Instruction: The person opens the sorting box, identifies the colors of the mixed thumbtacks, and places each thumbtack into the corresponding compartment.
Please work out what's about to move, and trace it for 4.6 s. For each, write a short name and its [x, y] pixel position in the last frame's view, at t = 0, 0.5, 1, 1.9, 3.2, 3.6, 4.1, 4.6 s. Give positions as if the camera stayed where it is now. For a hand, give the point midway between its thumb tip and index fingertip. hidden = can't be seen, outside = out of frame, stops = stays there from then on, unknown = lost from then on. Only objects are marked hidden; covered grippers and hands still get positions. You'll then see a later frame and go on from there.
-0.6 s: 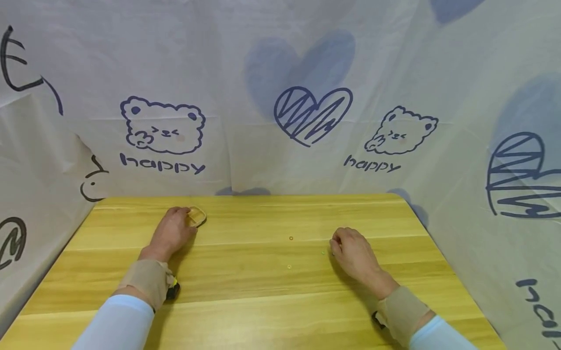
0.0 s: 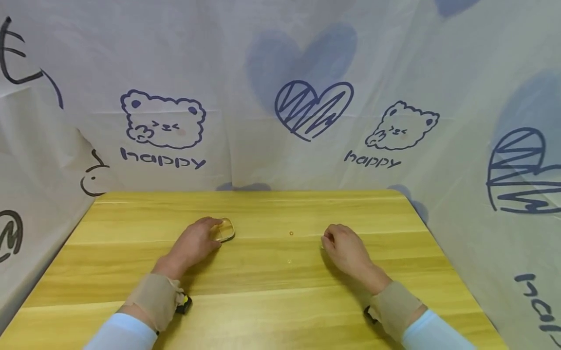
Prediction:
yellow sorting box with clear hinged lid: [222, 230] [250, 248] [265, 265] [266, 276] stops
left hand: [222, 228] [247, 244] [262, 259] [261, 272] stops
right hand: [320, 236] [304, 241] [275, 258] [267, 270] [269, 269] [271, 270] [272, 266] [276, 244]

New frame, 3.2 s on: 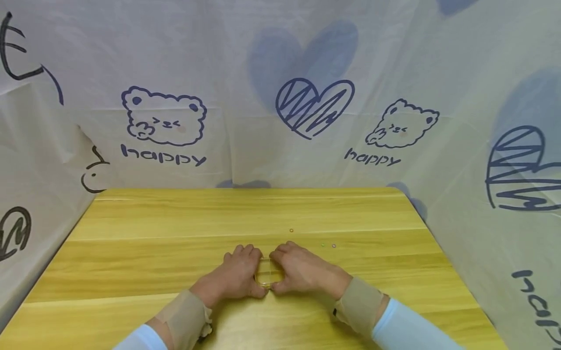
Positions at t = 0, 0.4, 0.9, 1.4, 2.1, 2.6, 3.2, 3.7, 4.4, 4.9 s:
yellow thumbtack: [290, 258] [290, 258] [290, 258] [290, 258] [290, 258] [290, 258] [290, 258] [290, 257] [293, 255] [301, 240]
right hand: [270, 266] [271, 267] [273, 263] [277, 241] [297, 227] [302, 240] [289, 250] [289, 251] [291, 249] [299, 238]

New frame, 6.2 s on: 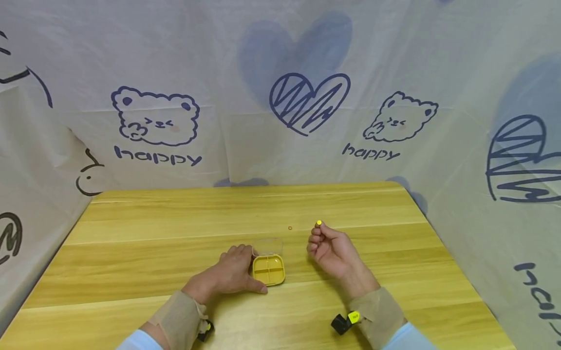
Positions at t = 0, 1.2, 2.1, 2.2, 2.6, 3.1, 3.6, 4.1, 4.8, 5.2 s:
yellow thumbtack: [319, 223] [322, 223] [291, 234] [286, 238] [270, 254] [265, 262] hidden hidden [262, 265] [262, 265]
right hand: [316, 222] [318, 222] [291, 231] [285, 235] [270, 249] [265, 257] [260, 258] [261, 257] [262, 257] [288, 229]

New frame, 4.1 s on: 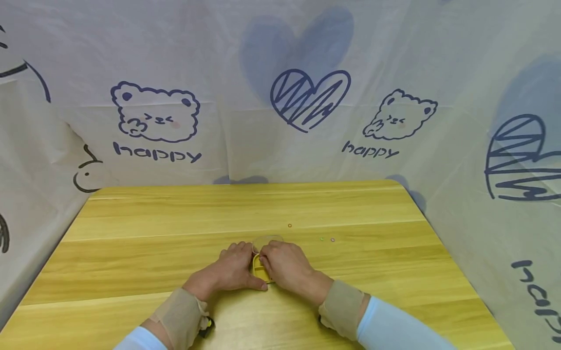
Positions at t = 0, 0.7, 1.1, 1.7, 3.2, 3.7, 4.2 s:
red thumbtack: [289, 226] [289, 226] [289, 226] [289, 226] [291, 221] [294, 222] [302, 224]
right hand: [261, 254] [262, 255] [288, 227] [293, 218] [290, 218] [293, 221] [300, 222]

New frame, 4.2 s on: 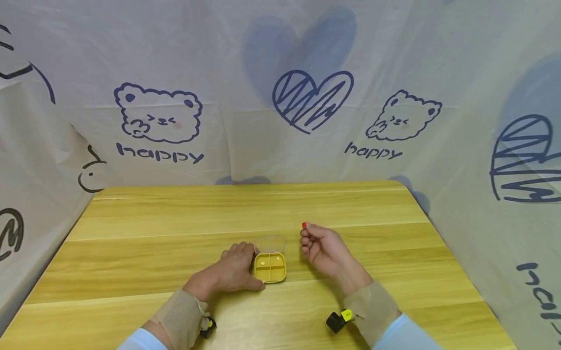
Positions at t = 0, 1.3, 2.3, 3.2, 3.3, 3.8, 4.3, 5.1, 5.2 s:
red thumbtack: [304, 226] [313, 230] [294, 243] [281, 254] [280, 255] [278, 259] stops
right hand: [302, 223] [311, 229] [293, 239] [280, 249] [279, 250] [277, 254] [277, 253] [322, 231] [322, 233]

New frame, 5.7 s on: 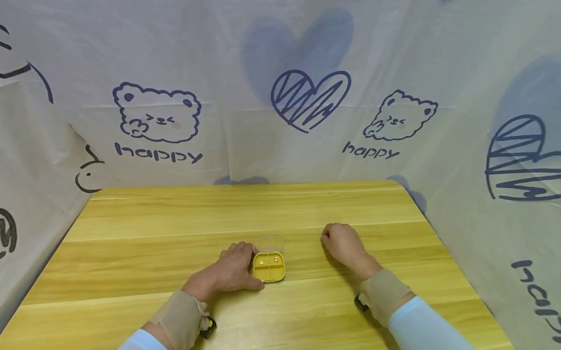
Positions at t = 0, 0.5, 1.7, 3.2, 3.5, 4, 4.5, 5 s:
green thumbtack: [323, 239] [319, 228] [313, 228] [305, 233] [287, 246] [268, 265] [265, 271] [264, 276]
right hand: [318, 236] [316, 225] [312, 227] [304, 232] [285, 244] [267, 261] [265, 263] [299, 244]

